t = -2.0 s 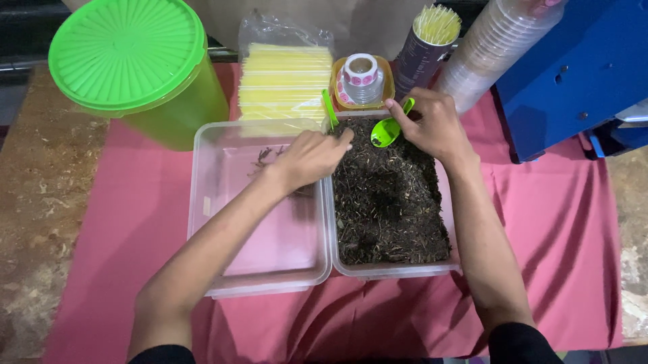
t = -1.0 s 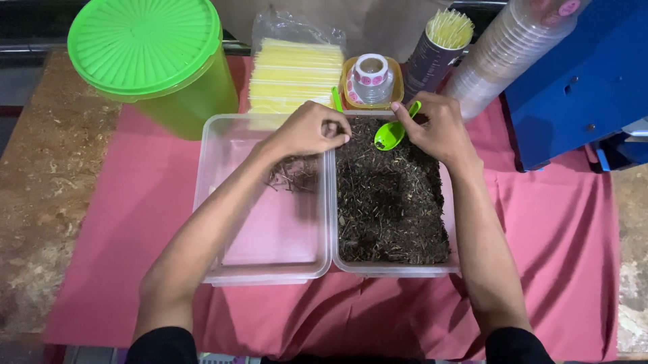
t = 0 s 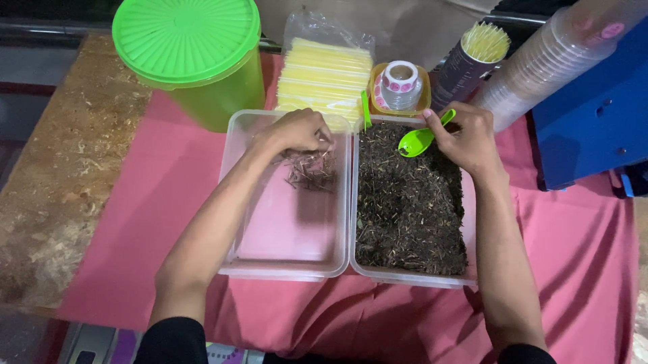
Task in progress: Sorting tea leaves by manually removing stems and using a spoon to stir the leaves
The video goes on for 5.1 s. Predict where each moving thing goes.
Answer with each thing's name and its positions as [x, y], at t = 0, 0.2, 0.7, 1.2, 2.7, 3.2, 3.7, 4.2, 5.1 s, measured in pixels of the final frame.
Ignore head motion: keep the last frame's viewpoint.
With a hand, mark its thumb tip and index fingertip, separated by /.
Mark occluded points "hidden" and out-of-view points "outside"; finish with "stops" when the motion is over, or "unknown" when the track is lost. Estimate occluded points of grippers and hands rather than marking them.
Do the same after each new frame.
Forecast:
green plastic spoon: [423, 135] [426, 135] [453, 122] [460, 132] [417, 121] [393, 130] [436, 136] [427, 147] [388, 164]
left hand: [329, 149]/[332, 146] [338, 141]/[339, 141] [336, 134]/[339, 136] [339, 129]/[343, 133] [377, 146]/[352, 158] [362, 132]/[361, 137] [371, 142]/[365, 144] [372, 148]/[369, 136] [366, 144]/[362, 144]
right hand: [427, 114]/[437, 129] [432, 112]/[440, 127] [462, 97]/[471, 120] [465, 111]/[479, 124] [419, 114]/[417, 112] [405, 139]/[396, 133] [434, 124]/[442, 136] [424, 116]/[429, 140] [385, 163]/[379, 163]

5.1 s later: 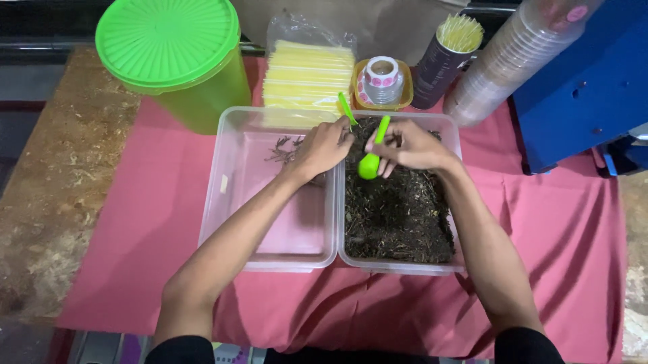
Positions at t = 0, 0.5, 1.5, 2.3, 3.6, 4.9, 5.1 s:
green plastic spoon: [374, 154] [407, 141] [391, 178] [395, 166] [400, 162] [420, 131] [421, 131]
right hand: [370, 153]/[365, 154] [400, 125]/[393, 119] [380, 173]/[369, 167] [387, 163]/[376, 155] [392, 160]/[380, 149] [415, 123]/[411, 116] [417, 122]/[413, 112]

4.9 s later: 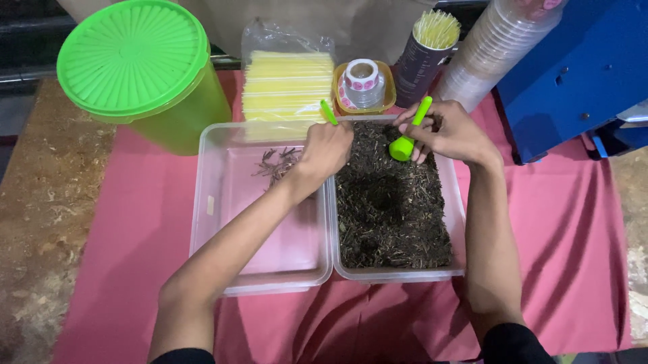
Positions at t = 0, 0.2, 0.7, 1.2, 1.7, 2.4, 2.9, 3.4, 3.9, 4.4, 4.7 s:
green plastic spoon: [408, 136] [409, 136] [408, 138] [408, 137] [406, 139] [375, 147] [374, 138] [404, 140] [420, 144] [436, 138] [438, 138]
left hand: [340, 147]/[340, 141] [339, 146]/[338, 139] [337, 137]/[333, 140] [337, 131]/[331, 138] [309, 118]/[299, 126] [299, 126]/[294, 127] [298, 128]/[295, 126] [313, 134]/[311, 128] [343, 143]/[339, 149] [380, 156]/[382, 151] [391, 153]/[394, 153]
right hand: [402, 129]/[397, 121] [404, 128]/[399, 118] [401, 128]/[397, 118] [400, 130]/[396, 122] [399, 131]/[396, 122] [371, 134]/[359, 124] [372, 126]/[359, 119] [404, 124]/[391, 119] [420, 129]/[409, 128] [441, 124]/[429, 121] [442, 127]/[429, 123]

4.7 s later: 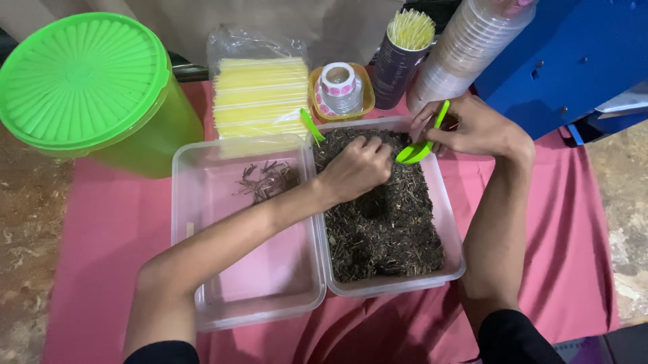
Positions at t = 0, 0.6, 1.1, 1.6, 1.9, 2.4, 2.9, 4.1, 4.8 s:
green plastic spoon: [421, 145] [407, 142] [419, 126] [405, 130] [418, 135] [425, 151] [393, 144] [394, 130] [411, 124]
left hand: [374, 160]/[377, 160] [374, 158]/[367, 158] [363, 158]/[359, 157] [363, 160]/[362, 158] [352, 153]/[353, 152] [352, 169]/[347, 163] [356, 169]/[353, 166] [353, 156]/[353, 154] [344, 156]/[345, 153]
right hand: [424, 134]/[411, 129] [404, 132]/[400, 134] [417, 108]/[414, 112] [404, 113]/[404, 118] [415, 112]/[416, 118] [409, 132]/[418, 139] [384, 131]/[390, 133] [390, 124]/[387, 125] [409, 110]/[405, 111]

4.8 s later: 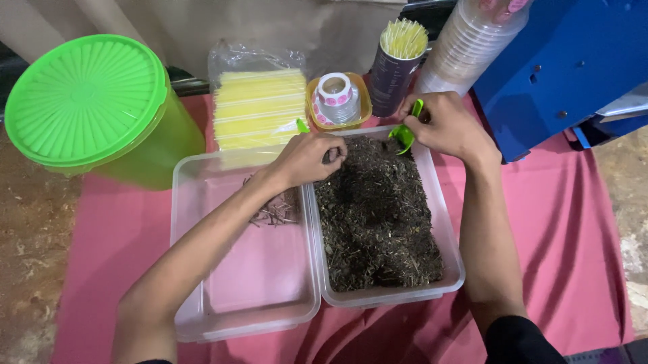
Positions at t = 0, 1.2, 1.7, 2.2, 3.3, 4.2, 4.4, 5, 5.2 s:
green plastic spoon: [406, 131] [414, 137] [406, 149] [392, 155] [371, 155] [420, 142] [414, 146] [386, 139] [379, 133]
left hand: [343, 164]/[343, 161] [376, 187]/[378, 184] [375, 180]/[374, 179] [340, 187]/[338, 184] [282, 171]/[279, 178] [354, 168]/[353, 166] [352, 165]/[354, 165] [344, 153]/[346, 151] [335, 148]/[340, 142]
right hand: [403, 118]/[399, 119] [417, 119]/[415, 121] [406, 134]/[404, 134] [394, 141]/[388, 134] [382, 144]/[370, 139] [422, 118]/[422, 106] [413, 131]/[415, 122] [386, 123]/[378, 106] [386, 118]/[378, 101]

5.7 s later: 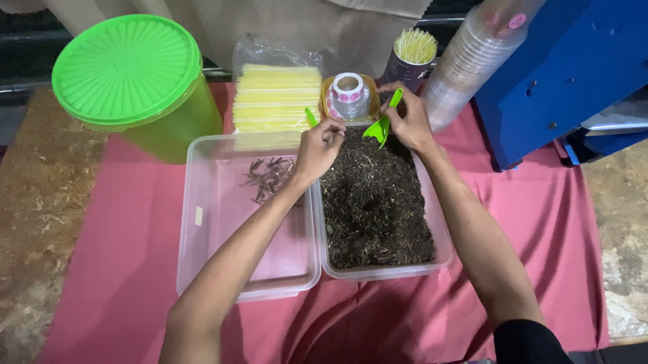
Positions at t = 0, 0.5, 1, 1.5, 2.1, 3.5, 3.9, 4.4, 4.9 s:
green plastic spoon: [383, 122] [379, 125] [402, 129] [382, 130] [381, 130] [381, 145] [381, 144] [384, 125] [383, 129]
left hand: [341, 137]/[345, 133] [345, 144]/[351, 141] [348, 148]/[352, 145] [350, 149]/[355, 139] [353, 149]/[362, 143] [359, 160]/[366, 153] [355, 159]/[360, 149] [355, 158]/[358, 151] [353, 147]/[355, 143]
right hand: [385, 108]/[378, 90] [382, 108]/[372, 93] [399, 113]/[398, 106] [381, 115]/[369, 103] [381, 116]/[372, 105] [378, 119]/[372, 115] [380, 116]/[372, 110] [384, 121]/[376, 111] [388, 112]/[377, 105]

